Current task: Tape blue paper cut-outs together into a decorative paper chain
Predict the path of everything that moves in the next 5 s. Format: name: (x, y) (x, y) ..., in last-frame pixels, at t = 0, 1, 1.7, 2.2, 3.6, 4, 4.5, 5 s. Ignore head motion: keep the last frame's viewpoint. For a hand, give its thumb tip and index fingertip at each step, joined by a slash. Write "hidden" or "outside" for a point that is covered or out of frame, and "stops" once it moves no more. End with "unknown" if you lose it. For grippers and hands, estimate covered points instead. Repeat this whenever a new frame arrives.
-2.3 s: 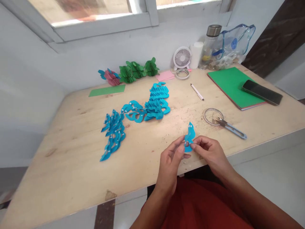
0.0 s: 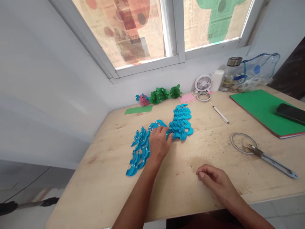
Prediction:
left hand: (170, 134)/(169, 130) (159, 138)/(162, 137) (189, 135)/(189, 135) (190, 142)/(191, 141) (208, 162)/(206, 167) stops
right hand: (198, 174)/(198, 180) (198, 175)/(197, 181) (198, 177)/(197, 183) (201, 169)/(198, 171) (258, 149)/(252, 147) (254, 147)/(251, 149) stops

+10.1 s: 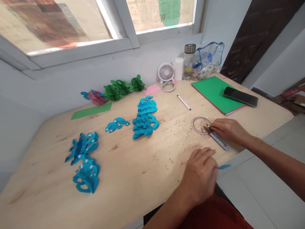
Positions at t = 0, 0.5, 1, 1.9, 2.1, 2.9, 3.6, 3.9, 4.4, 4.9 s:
blue paper cut-out: (222, 167) (233, 160) (233, 159) (233, 159) (233, 160) (233, 159) (207, 148) (193, 159) (179, 180) (176, 189)
blue-handled thread snips: (215, 137) (214, 135) (213, 134) (212, 135) (212, 135) (213, 133) (205, 145) stops
left hand: (213, 168)/(218, 170) (228, 162)/(230, 162) (227, 162)/(230, 161) (227, 161)/(230, 160) (227, 161)/(231, 160) (227, 161)/(230, 160) (206, 143)/(206, 145) (197, 157)/(191, 152) (183, 177)/(182, 171) (179, 172)/(178, 176)
right hand: (212, 127)/(212, 130) (210, 126)/(211, 129) (212, 125)/(214, 129) (213, 125)/(214, 130) (212, 125)/(213, 130) (213, 123)/(214, 126) (222, 122)/(223, 125) (204, 140)/(205, 143) (182, 161)/(181, 164) (180, 166)/(178, 169)

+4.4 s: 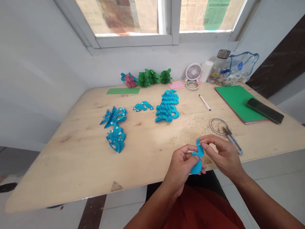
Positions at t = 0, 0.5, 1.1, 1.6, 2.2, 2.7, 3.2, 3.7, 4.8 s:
blue paper cut-out: (198, 158) (194, 163) (196, 163) (195, 165) (194, 166) (193, 166) (196, 165) (196, 164) (194, 160)
left hand: (202, 156)/(200, 152) (200, 151)/(198, 154) (202, 153)/(200, 154) (202, 152)/(199, 155) (203, 153)/(200, 157) (203, 154)/(199, 156) (202, 154)/(201, 157) (200, 150)/(200, 159) (198, 152)/(197, 159)
right hand: (202, 144)/(201, 147) (201, 147)/(198, 150) (205, 150)/(200, 152) (205, 155)/(199, 154) (204, 155)/(197, 157) (206, 154)/(197, 154) (199, 152)/(200, 154) (198, 152)/(201, 154) (197, 153)/(199, 157)

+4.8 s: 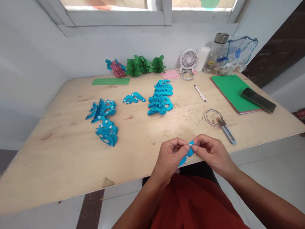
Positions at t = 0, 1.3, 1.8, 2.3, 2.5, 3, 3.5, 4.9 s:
blue paper cut-out: (188, 153) (199, 154) (193, 147) (188, 146) (186, 144) (193, 139) (198, 136) (195, 139)
blue-handled thread snips: (226, 130) (226, 130) (226, 127) (226, 125) (227, 124) (228, 123) (228, 123) (252, 126)
left hand: (192, 146)/(191, 152) (196, 146)/(191, 151) (190, 143)/(187, 146) (187, 141)/(181, 140) (185, 140)/(180, 140) (190, 137)/(186, 137) (190, 143)/(189, 137) (216, 127)/(219, 130)
right hand: (191, 146)/(194, 150) (194, 145)/(196, 152) (223, 130)/(224, 125) (228, 127)/(226, 124) (227, 128)/(224, 124) (213, 131)/(209, 132) (194, 134)/(196, 140) (245, 126)/(239, 125)

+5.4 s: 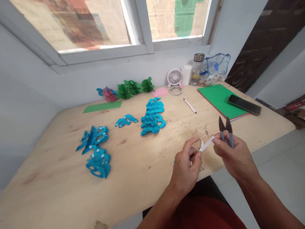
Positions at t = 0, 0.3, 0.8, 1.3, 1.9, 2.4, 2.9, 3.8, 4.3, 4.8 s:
blue-handled thread snips: (226, 134) (218, 140) (198, 153) (199, 150) (199, 151) (199, 150) (198, 152) (200, 152) (199, 153) (199, 154)
thin roll of white tape: (194, 149) (182, 161) (169, 163) (173, 164) (169, 166) (175, 160) (176, 160) (176, 164) (176, 160) (176, 160)
left hand: (199, 154)/(202, 144) (186, 159)/(196, 150) (175, 159)/(183, 149) (179, 160)/(186, 151) (177, 160)/(180, 154) (178, 159)/(180, 157) (180, 159)/(183, 157) (181, 162)/(183, 159) (177, 156)/(178, 156) (176, 157)/(179, 154)
right hand: (214, 137)/(216, 142) (204, 143)/(206, 141) (199, 148)/(194, 160) (199, 149)/(192, 162) (196, 153)/(194, 161) (194, 154)/(192, 162) (193, 155)/(187, 161) (194, 156)/(191, 162) (193, 157)/(191, 163) (193, 158)/(190, 166)

